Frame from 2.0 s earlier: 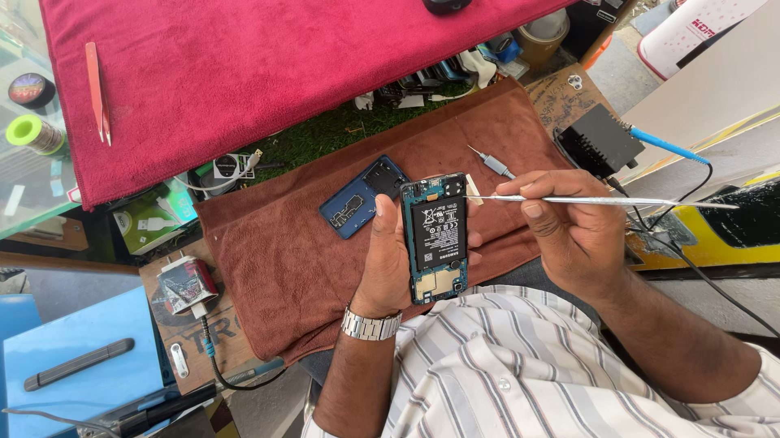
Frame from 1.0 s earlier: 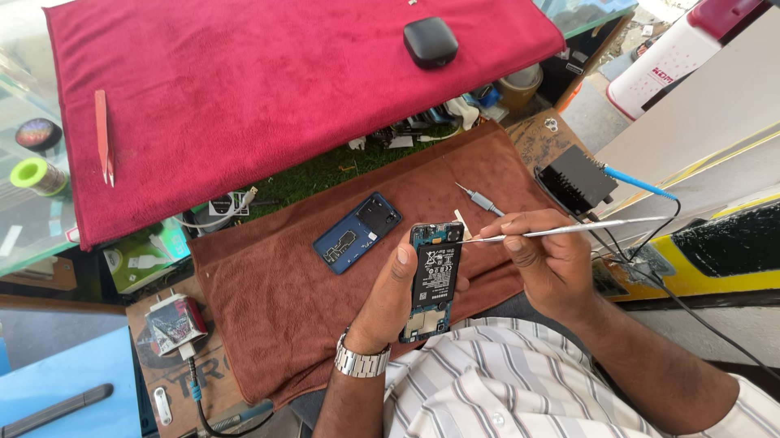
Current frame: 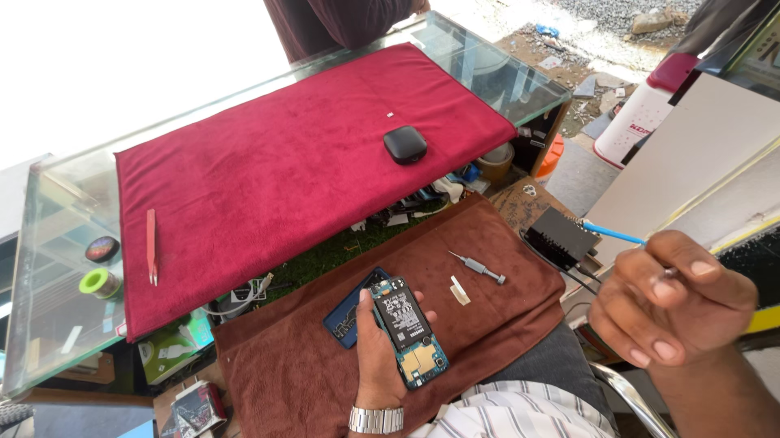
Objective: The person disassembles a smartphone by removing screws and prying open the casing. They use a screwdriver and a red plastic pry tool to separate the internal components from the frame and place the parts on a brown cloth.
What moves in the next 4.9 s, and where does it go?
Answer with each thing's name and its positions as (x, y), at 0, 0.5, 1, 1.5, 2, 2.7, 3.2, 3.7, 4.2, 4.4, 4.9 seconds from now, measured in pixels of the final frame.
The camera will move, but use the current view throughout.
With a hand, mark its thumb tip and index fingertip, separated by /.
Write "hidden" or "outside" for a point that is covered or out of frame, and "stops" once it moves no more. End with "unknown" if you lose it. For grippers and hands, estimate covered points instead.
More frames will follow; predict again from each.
opened smartphone with exposed battery: (406, 331) (406, 334) (406, 334) (408, 328) (403, 327) (402, 329) (408, 327) (401, 330) (418, 337) (417, 337) (423, 341)
long metal pry tool: (664, 275) (598, 250) (588, 218) (582, 240) (505, 284) (482, 306) (467, 324) (473, 297) (490, 271) (482, 278) (435, 290)
left hand: (362, 296)/(404, 290) (356, 299)/(404, 291) (355, 298)/(405, 294) (356, 292)/(409, 287) (345, 307)/(402, 282) (351, 312)/(410, 288) (380, 311)/(408, 284) (339, 311)/(406, 290) (357, 312)/(425, 293) (355, 312)/(425, 294) (377, 311)/(436, 290)
right hand: (692, 269)/(693, 279) (618, 244)/(586, 243) (605, 224)/(571, 200) (591, 228)/(572, 241) (510, 293)/(484, 294) (478, 312)/(464, 306) (451, 323)/(449, 311) (471, 304)/(467, 296) (501, 270)/(499, 268) (505, 282)/(499, 274) (435, 310)/(438, 304)

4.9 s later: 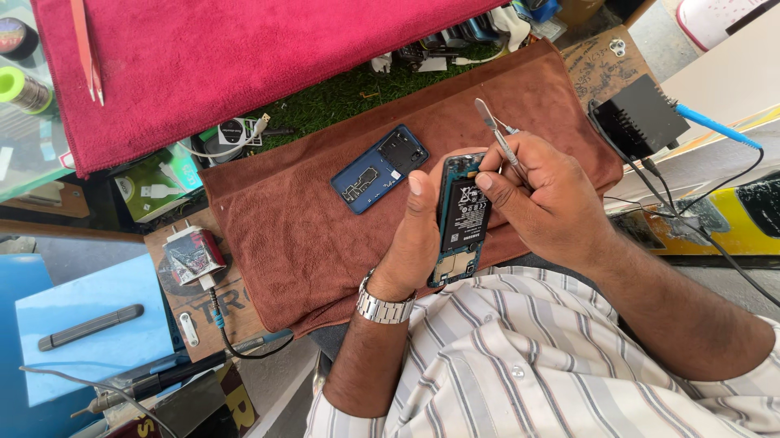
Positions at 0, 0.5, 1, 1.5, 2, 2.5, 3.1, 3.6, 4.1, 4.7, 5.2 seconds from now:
opened smartphone with exposed battery: (462, 219) (465, 227) (476, 229) (449, 217) (456, 211) (443, 204) stops
long metal pry tool: (512, 156) (487, 172) (501, 179) (548, 128) (558, 126) (525, 131) stops
small grey screwdriver: (532, 137) (532, 137) (532, 137) (532, 137) (532, 137) (535, 139) (492, 142) (476, 154) (455, 169) (453, 168) (461, 168)
left hand: (411, 174)/(489, 155) (439, 181)/(496, 164) (455, 172)/(504, 179) (448, 188)/(453, 183) (466, 245)/(464, 166) (445, 235)/(457, 186) (448, 239)/(428, 174) (450, 237)/(427, 186) stops
right hand: (483, 182)/(488, 175) (484, 181)/(490, 173) (491, 185)/(496, 177) (542, 153)/(548, 133) (558, 147)/(561, 131) (542, 147)/(557, 146) (489, 150)/(523, 100) (474, 167)/(500, 119) (455, 182)/(467, 147) (454, 173)/(448, 144) (475, 179)/(469, 151)

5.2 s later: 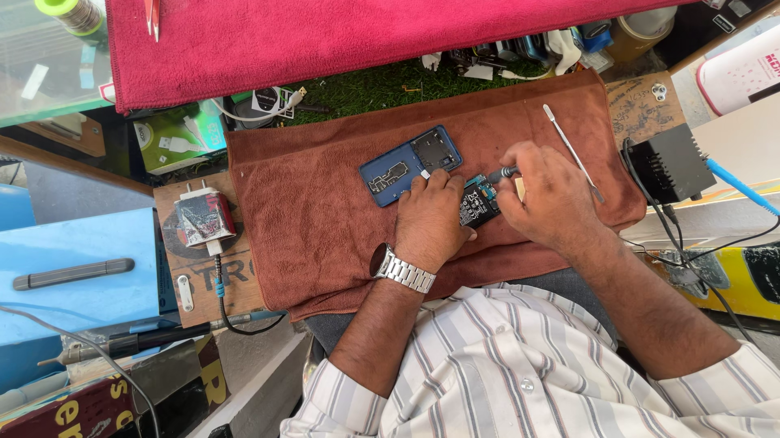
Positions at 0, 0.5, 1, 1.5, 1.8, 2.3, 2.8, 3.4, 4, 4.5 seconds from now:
opened smartphone with exposed battery: (468, 207) (469, 207) (468, 204) (458, 212) (458, 212) (458, 212) (458, 212) (458, 210) (468, 216) (472, 233)
small grey screwdriver: (501, 174) (507, 171) (515, 170) (528, 176) (563, 154) (558, 166) (556, 164) (554, 165) (588, 165) (569, 156)
left hand: (470, 240)/(459, 182) (471, 241)/(459, 181) (474, 224)/(459, 174) (464, 193)/(460, 190) (385, 159)/(380, 153) (384, 169)/(377, 160) (371, 161)/(365, 158) (433, 250)/(416, 201) (436, 225)/(458, 183) (490, 238)/(477, 215)
right hand: (508, 188)/(509, 160) (499, 181)/(509, 161) (526, 186)/(533, 158) (533, 187)/(555, 158) (569, 162)/(591, 153) (560, 182)/(567, 171) (559, 183)/(561, 171) (556, 186)/(564, 168) (603, 161)/(615, 155) (554, 166)/(590, 129)

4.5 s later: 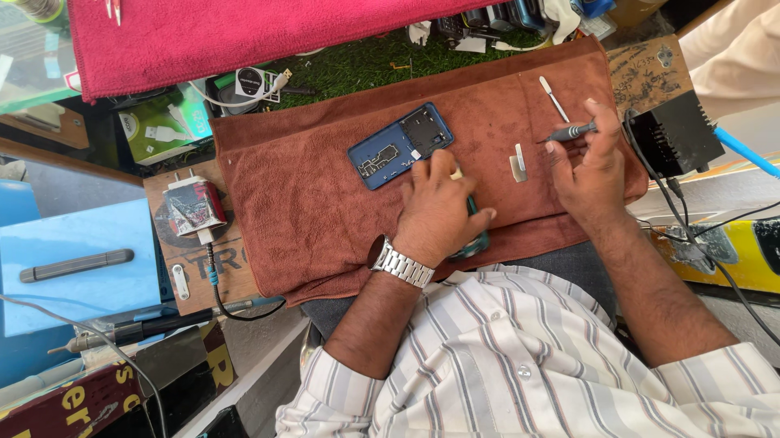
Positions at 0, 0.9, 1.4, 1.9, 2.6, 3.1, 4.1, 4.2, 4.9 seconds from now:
opened smartphone with exposed battery: (466, 217) (448, 204) (451, 205) (451, 206) (453, 207) (451, 208) stops
small grey screwdriver: (568, 133) (499, 179) (488, 182) (483, 185) (486, 183) (485, 184) (484, 187) (483, 188) (536, 151)
left hand: (485, 220)/(472, 198) (444, 208)/(450, 181) (444, 207)/(465, 191) (444, 208)/(465, 194) (445, 209)/(463, 186) (444, 209)/(454, 170) (450, 215)/(454, 174) (449, 215)/(454, 174) (423, 176)/(422, 168)
right hand: (553, 144)/(590, 103) (490, 194)/(511, 153) (483, 195)/(495, 160) (481, 196)/(490, 164) (482, 194)/(493, 162) (474, 199)/(466, 171) (489, 198)/(487, 178) (500, 200)/(492, 177) (547, 150)/(571, 133)

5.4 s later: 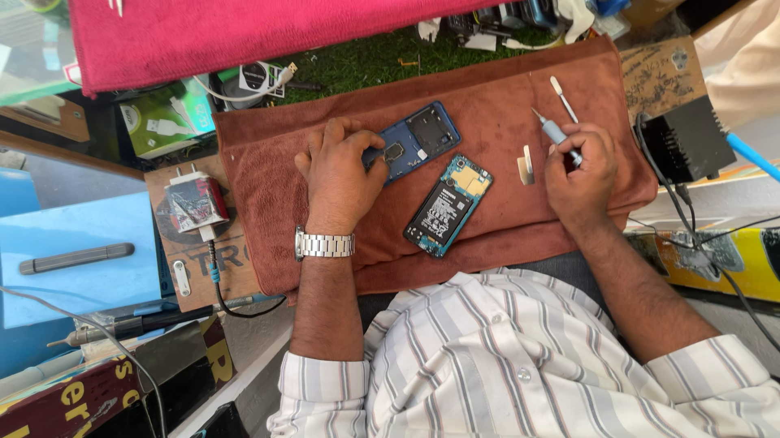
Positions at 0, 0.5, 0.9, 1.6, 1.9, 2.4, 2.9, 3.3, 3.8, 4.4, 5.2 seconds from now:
left hand: (380, 166)/(379, 148) (329, 76)/(318, 61) (334, 76)/(317, 57) (339, 80)/(318, 56) (449, 208)/(429, 182) (464, 243)/(438, 185) (450, 210)/(460, 172) (436, 196)/(463, 176) (437, 191)/(462, 174) stops
right hand: (555, 149)/(564, 150) (553, 153)/(557, 145) (555, 153)/(559, 145) (555, 150)/(559, 148) (553, 153)/(552, 150) (509, 187)/(516, 165) (488, 188)/(487, 164) (481, 180)/(483, 175) (478, 179)/(483, 179) stops

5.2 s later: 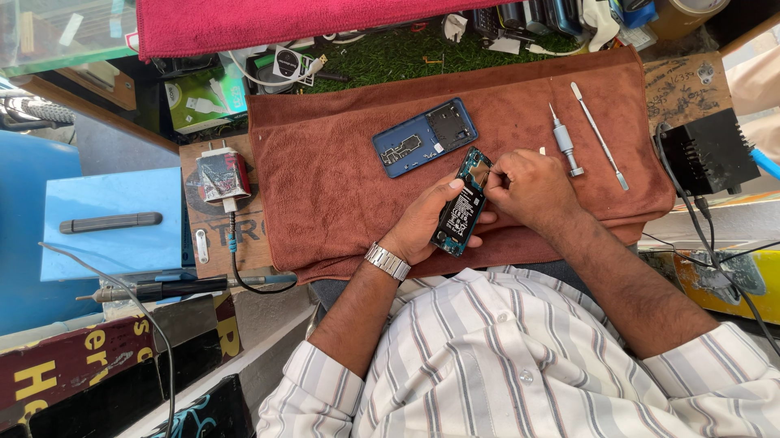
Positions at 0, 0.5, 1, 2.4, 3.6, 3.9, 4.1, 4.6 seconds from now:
left hand: (457, 181)/(480, 170) (457, 178)/(481, 170) (459, 178)/(482, 172) (459, 181)/(479, 171) (440, 168)/(482, 174) (442, 171)/(482, 177) (444, 171)/(482, 175) (449, 173)/(483, 177)
right hand: (493, 175)/(501, 179) (492, 177)/(501, 177) (493, 176)/(501, 177) (439, 134)/(441, 129) (500, 165)/(497, 147) (505, 171)/(504, 161) stops

